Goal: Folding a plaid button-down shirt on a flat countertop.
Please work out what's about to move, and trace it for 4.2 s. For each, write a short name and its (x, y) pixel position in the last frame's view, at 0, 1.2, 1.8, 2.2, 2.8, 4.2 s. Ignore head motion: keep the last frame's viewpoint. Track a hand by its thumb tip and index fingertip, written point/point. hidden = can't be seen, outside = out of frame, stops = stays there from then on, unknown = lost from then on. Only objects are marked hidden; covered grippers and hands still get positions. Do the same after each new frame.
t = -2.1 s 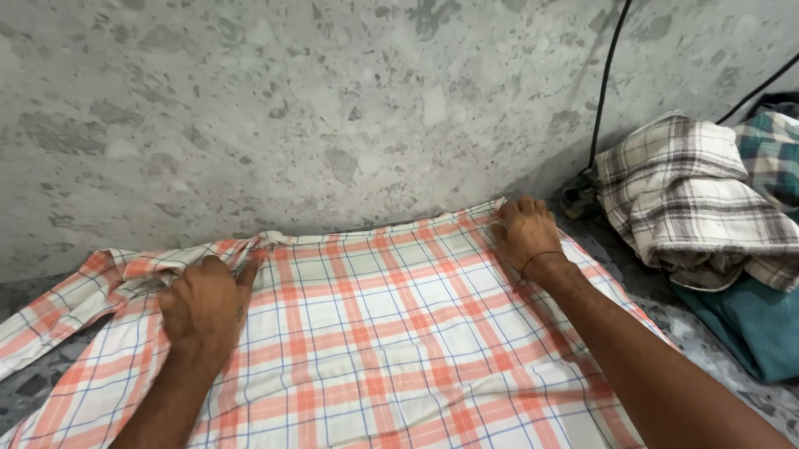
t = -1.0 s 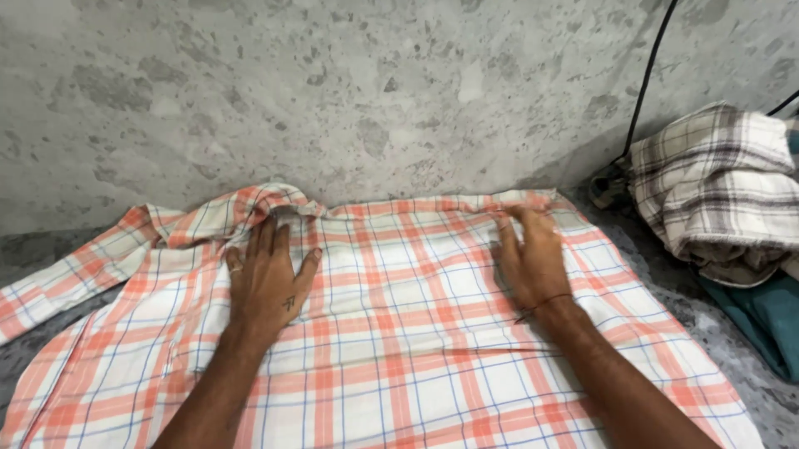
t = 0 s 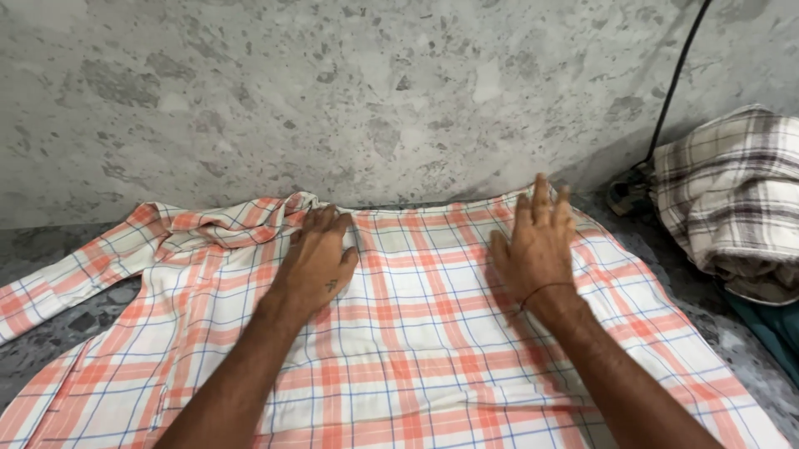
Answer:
left hand: (352, 250)/(345, 220) (382, 257)/(355, 223) (419, 430)/(412, 405) outside/(395, 398) outside/(439, 412) (255, 336)/(204, 306)
right hand: (495, 236)/(522, 195) (475, 287)/(485, 242) (465, 397)/(461, 335) (609, 363)/(618, 305) (463, 352)/(467, 303) (361, 288)/(361, 263)

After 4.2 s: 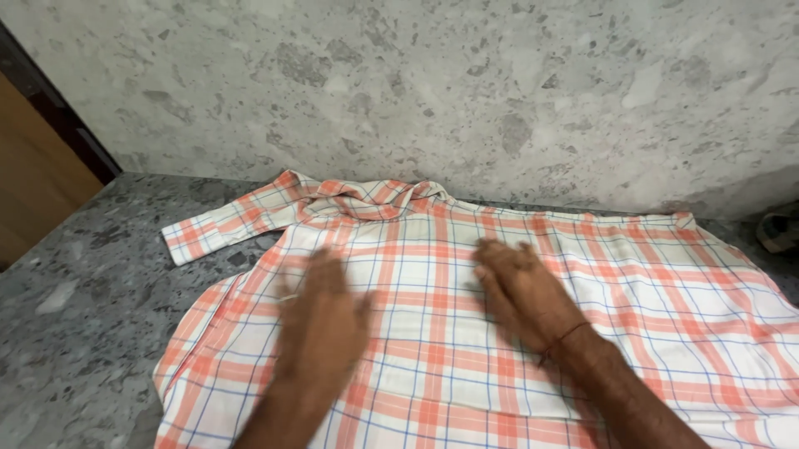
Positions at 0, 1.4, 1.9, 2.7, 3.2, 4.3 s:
left hand: (377, 298)/(337, 262) (433, 274)/(400, 231) (436, 273)/(402, 230) (441, 272)/(416, 238) (484, 261)/(456, 211) (448, 232)/(427, 199)
right hand: (478, 275)/(477, 252) (669, 295)/(672, 253) (755, 291)/(765, 256) (687, 281)/(704, 247) (672, 266)/(681, 233) (692, 260)/(712, 234)

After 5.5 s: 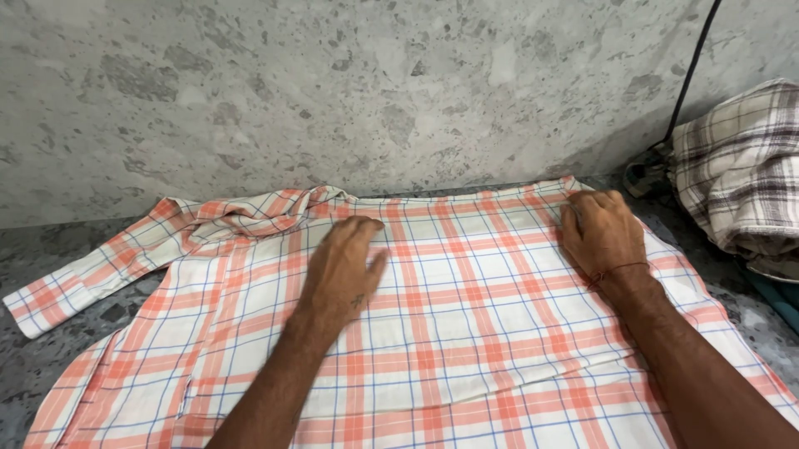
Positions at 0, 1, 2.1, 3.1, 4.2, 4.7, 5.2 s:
white and coral plaid shirt: (393, 324) (393, 324) (400, 322) (376, 359) hidden hidden hidden
left hand: (371, 250)/(367, 226) (385, 253)/(356, 221) (574, 356)/(566, 304) outside/(530, 422) unknown
right hand: (565, 211)/(573, 205) (640, 272)/(641, 278) (784, 365)/outside (580, 326)/(588, 294) (474, 286)/(473, 236) stops

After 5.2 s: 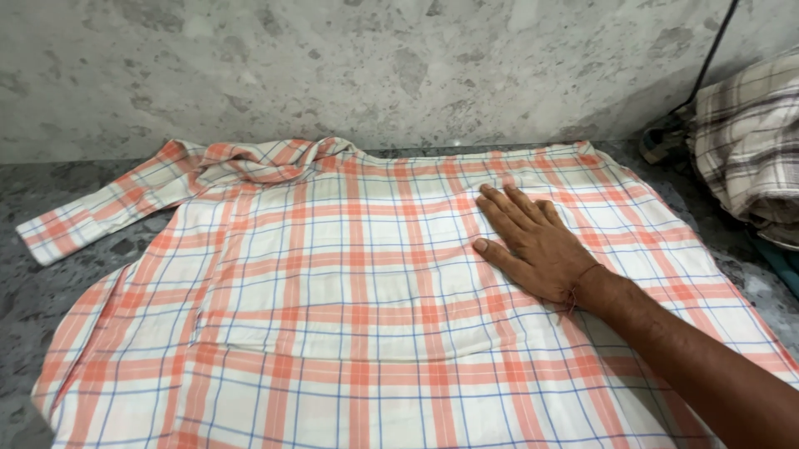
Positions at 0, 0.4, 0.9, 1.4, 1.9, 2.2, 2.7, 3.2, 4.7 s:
white and coral plaid shirt: hidden (386, 289) (386, 289) (385, 274) (381, 268) (384, 261) (385, 278) (381, 299) (378, 314)
right hand: (480, 245)/(484, 194) (485, 246)/(485, 190) (575, 190)/(588, 162) (548, 159)/(554, 142) (555, 150)/(563, 142) (567, 136)/(566, 137) (593, 148)/(594, 143) (628, 197)/(626, 184) (559, 228)/(562, 217)

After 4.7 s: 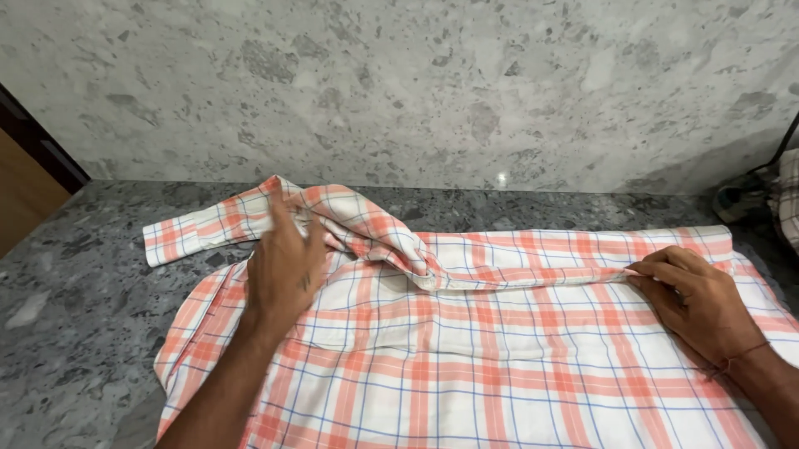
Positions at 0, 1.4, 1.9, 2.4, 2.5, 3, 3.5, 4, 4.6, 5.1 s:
white and coral plaid shirt: (449, 343) (453, 347) (456, 348) (460, 344) (458, 345) (448, 309) (456, 303) stops
left hand: (322, 225)/(283, 204) (340, 223)/(303, 262) (302, 268)/(292, 258) (323, 238)/(321, 212) (326, 244)/(319, 227) (296, 187)/(304, 189) (433, 220)/(418, 211) (426, 253)/(449, 231) (434, 218)/(435, 206) (449, 239)/(427, 200)
right hand: (633, 285)/(637, 274) (644, 291)/(643, 276) (666, 291)/(660, 277) (679, 256)/(669, 233) (664, 254)/(659, 230) (646, 215)/(649, 220) (566, 231)/(579, 214) (675, 237)/(657, 225) (650, 239)/(646, 219) (536, 242)/(546, 208)

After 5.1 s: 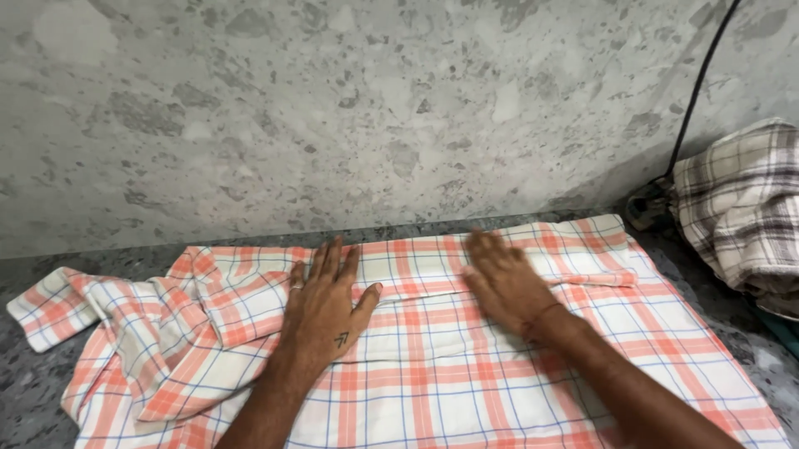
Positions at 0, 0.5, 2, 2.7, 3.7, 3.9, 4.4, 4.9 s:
white and coral plaid shirt: (393, 349) (393, 349) (393, 349) (393, 349) (398, 365) stops
left hand: (378, 287)/(351, 246) (374, 279)/(341, 248) (285, 276)/(216, 273) (333, 277)/(312, 248) (303, 259)/(297, 248) (371, 264)/(363, 241) (427, 290)/(393, 249) (423, 291)/(372, 255)
right hand: (466, 273)/(471, 236) (574, 242)/(592, 221) (548, 245)/(573, 217) (523, 245)/(549, 218) (576, 231)/(584, 212) (493, 250)/(514, 248) (520, 261)/(526, 229) (578, 245)/(585, 227)

